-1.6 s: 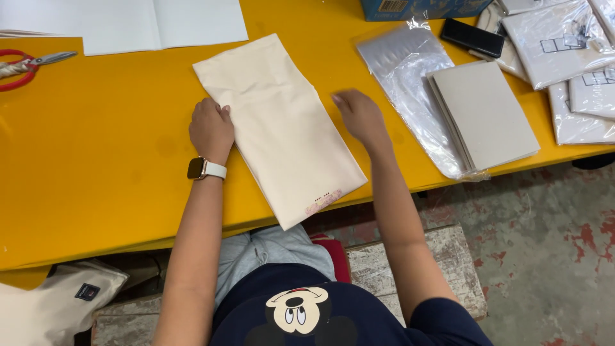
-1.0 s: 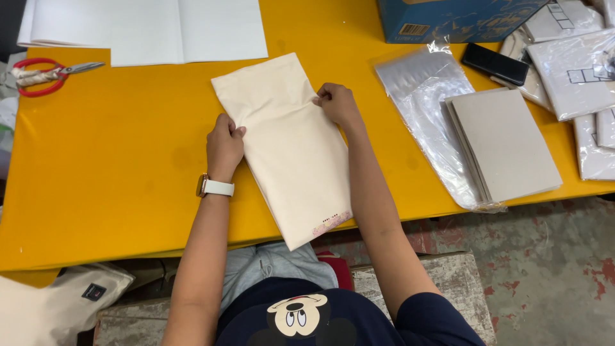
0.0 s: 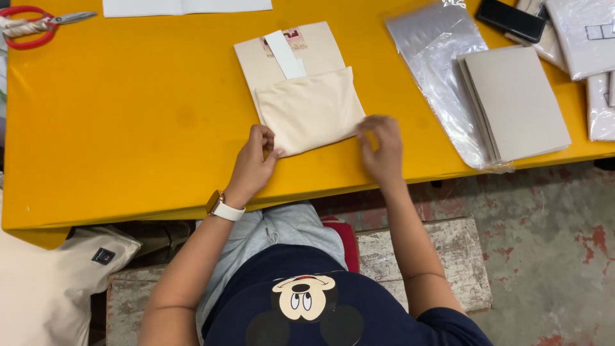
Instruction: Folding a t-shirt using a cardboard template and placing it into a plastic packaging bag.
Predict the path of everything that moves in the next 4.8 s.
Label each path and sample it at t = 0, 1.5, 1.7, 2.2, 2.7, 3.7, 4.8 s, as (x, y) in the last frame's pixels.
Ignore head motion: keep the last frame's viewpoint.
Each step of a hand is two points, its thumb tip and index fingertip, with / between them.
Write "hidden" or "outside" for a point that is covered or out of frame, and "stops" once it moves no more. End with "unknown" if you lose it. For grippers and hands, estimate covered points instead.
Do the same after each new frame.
cream FUBU t-shirt: (300, 88) (276, 74) (266, 70) (266, 87) (269, 67) (272, 71) (272, 78)
left hand: (278, 150)/(272, 136) (279, 129)/(279, 122) (265, 129)/(267, 123) (301, 169)/(310, 157) (308, 104)/(309, 98) (318, 118)/(319, 109) (246, 144)/(247, 139)
right hand: (356, 135)/(355, 130) (281, 142)/(285, 137) (270, 141)/(274, 139) (313, 123)/(306, 114) (310, 90)/(311, 86) (341, 117)/(337, 117) (265, 104)/(258, 96)

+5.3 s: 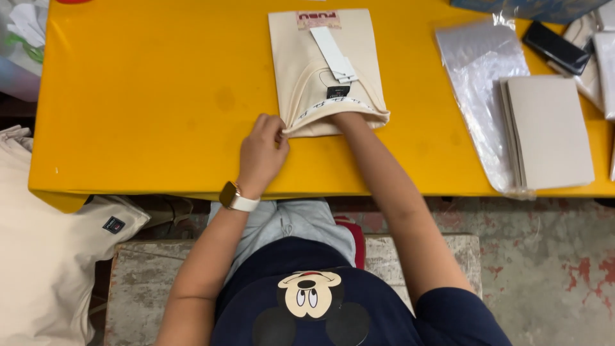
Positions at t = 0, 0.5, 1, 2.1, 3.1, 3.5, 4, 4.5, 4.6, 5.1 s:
cream FUBU t-shirt: (327, 71) (332, 76) (326, 74) (329, 79) (329, 74) (324, 71) (324, 69) (352, 92) (364, 92) (373, 95)
left hand: (283, 141)/(283, 131) (273, 137)/(271, 130) (281, 143)/(287, 146) (283, 143)/(282, 141) (295, 146)/(298, 145) (357, 149)/(368, 132) (353, 157)/(360, 148) (369, 145)/(378, 125) (379, 155)/(391, 133) (319, 37)/(329, 24)
right hand: (314, 116)/(310, 107) (319, 139)/(309, 125) (298, 126)/(298, 119) (371, 138)/(374, 142) (326, 147)/(324, 139) (384, 128)/(382, 127) (378, 132)/(374, 131) (401, 125)/(372, 127) (391, 121)/(380, 121) (398, 118)/(408, 103)

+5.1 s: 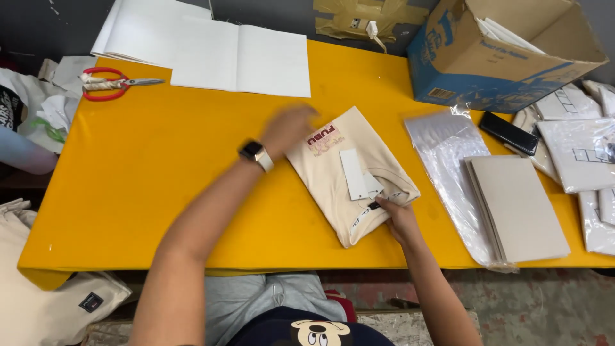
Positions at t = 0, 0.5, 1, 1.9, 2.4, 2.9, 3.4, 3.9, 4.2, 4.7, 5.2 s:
cream FUBU t-shirt: (352, 175) (351, 171) (383, 172) (340, 197) (333, 200) (325, 203) (321, 208) (321, 207) (321, 211) (321, 213) (315, 214)
white paper sheet: (240, 58) (242, 43) (262, 60) (249, 167) (246, 168) (246, 169) (255, 168) (294, 189) (291, 193) (310, 182) (309, 185)
left hand: (302, 128)/(311, 118) (250, 80)/(256, 75) (275, 117)/(276, 114) (257, 192)/(263, 173) (256, 194)/(263, 175) (253, 193)/(258, 173) (224, 159)/(224, 147) (337, 225)/(335, 228) (331, 240)/(332, 233) (288, 238)/(306, 228) (319, 183)/(312, 162)
right hand: (374, 196)/(383, 182) (376, 190)/(381, 181) (407, 194)/(410, 189) (379, 211)/(380, 190) (371, 209)/(371, 195) (365, 217)/(385, 200) (350, 193)/(358, 187) (341, 194)/(342, 192) (337, 204)/(333, 178) (373, 219)/(375, 195) (343, 226)/(342, 193)

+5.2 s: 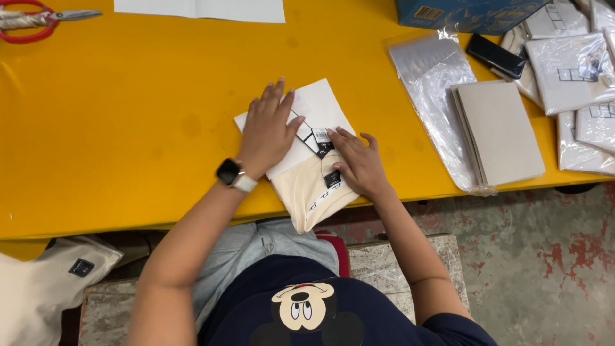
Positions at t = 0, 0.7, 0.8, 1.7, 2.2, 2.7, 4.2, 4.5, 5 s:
white paper sheet: (293, 125) (302, 125) (305, 125) (306, 132) stops
clear plastic bag: (434, 104) (434, 104) (437, 100) outside outside outside (306, 35) (310, 49) (314, 48)
left hand: (303, 124)/(294, 102) (313, 137)/(297, 108) (314, 137)/(300, 108) (283, 45)/(244, 21) (277, 66)/(268, 39) (268, 48)/(265, 34) (297, 60)/(304, 58) (281, 102)/(288, 95) (257, 85)/(260, 85)
right hand: (333, 167)/(329, 133) (345, 85)/(346, 69) (380, 72)/(393, 54) outside (295, 33)/(285, 20) (298, 48)/(294, 41) (353, 89)/(346, 75) (349, 121)/(341, 102) (360, 103)/(355, 97)

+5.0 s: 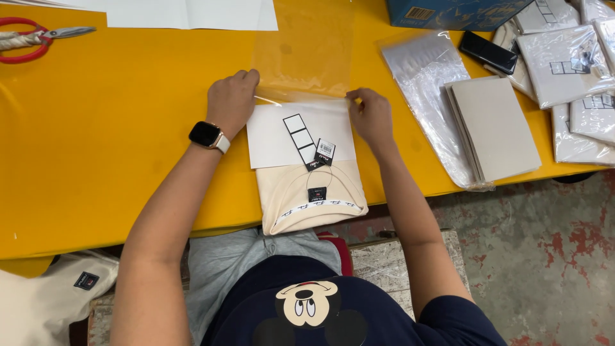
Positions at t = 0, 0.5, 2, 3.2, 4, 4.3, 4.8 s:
cream FUBU t-shirt: (306, 166) (306, 166) (302, 165) (290, 145) (274, 122) (260, 112) (260, 106)
white paper sheet: (301, 134) (301, 134) (293, 133) (279, 116) (260, 93) (240, 85) (234, 83)
clear plastic bag: (303, 50) outside (286, 58) (279, 120) (272, 113) (269, 131) (278, 121)
left hand: (248, 88)/(252, 88) outside (231, 119)/(238, 122) (270, 205)/(272, 201) (334, 192)/(343, 177) (335, 222)/(356, 201) (193, 93)/(182, 71)
right hand: (352, 102)/(347, 96) outside (329, 135)/(319, 116) (343, 185)/(351, 169) (370, 179)/(332, 172) (352, 164)/(313, 149) (371, 162)/(362, 149)

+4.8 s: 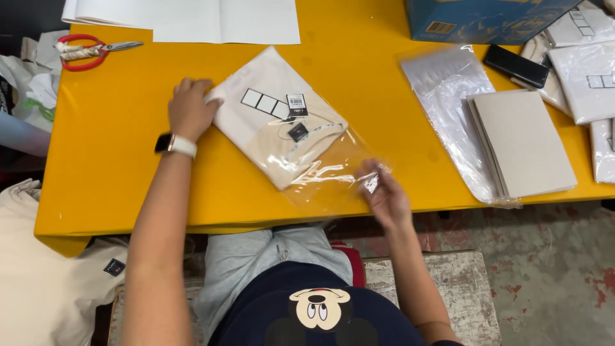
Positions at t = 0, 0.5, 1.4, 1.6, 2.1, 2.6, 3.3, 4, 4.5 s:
cream FUBU t-shirt: (277, 115) (271, 138) (273, 142) (270, 57) (282, 81) (281, 85) (282, 87) (292, 85) (289, 81)
white paper sheet: (255, 94) (249, 147) (273, 174) (267, 90) (277, 63) (276, 67) (276, 71) (290, 67) (285, 66)
clear plastic bag: (293, 130) (296, 132) (273, 132) (269, 53) (286, 98) (286, 110) (287, 108) (299, 103) (294, 106)
left hand: (218, 102)/(210, 83) (249, 111)/(230, 91) (233, 71)/(214, 79) (219, 20)/(205, 31) (233, 143)/(249, 134) (268, 141)/(267, 112) (268, 145)/(265, 112) (273, 148)/(270, 115) (273, 145)/(269, 112)
right hand: (383, 173)/(374, 160) (312, 146)/(311, 116) (322, 79)/(327, 89) outside/(355, 0) (358, 138)/(341, 136) (258, 220)/(260, 218) (258, 195)/(251, 187) (251, 199)/(249, 195) (259, 193)/(256, 189)

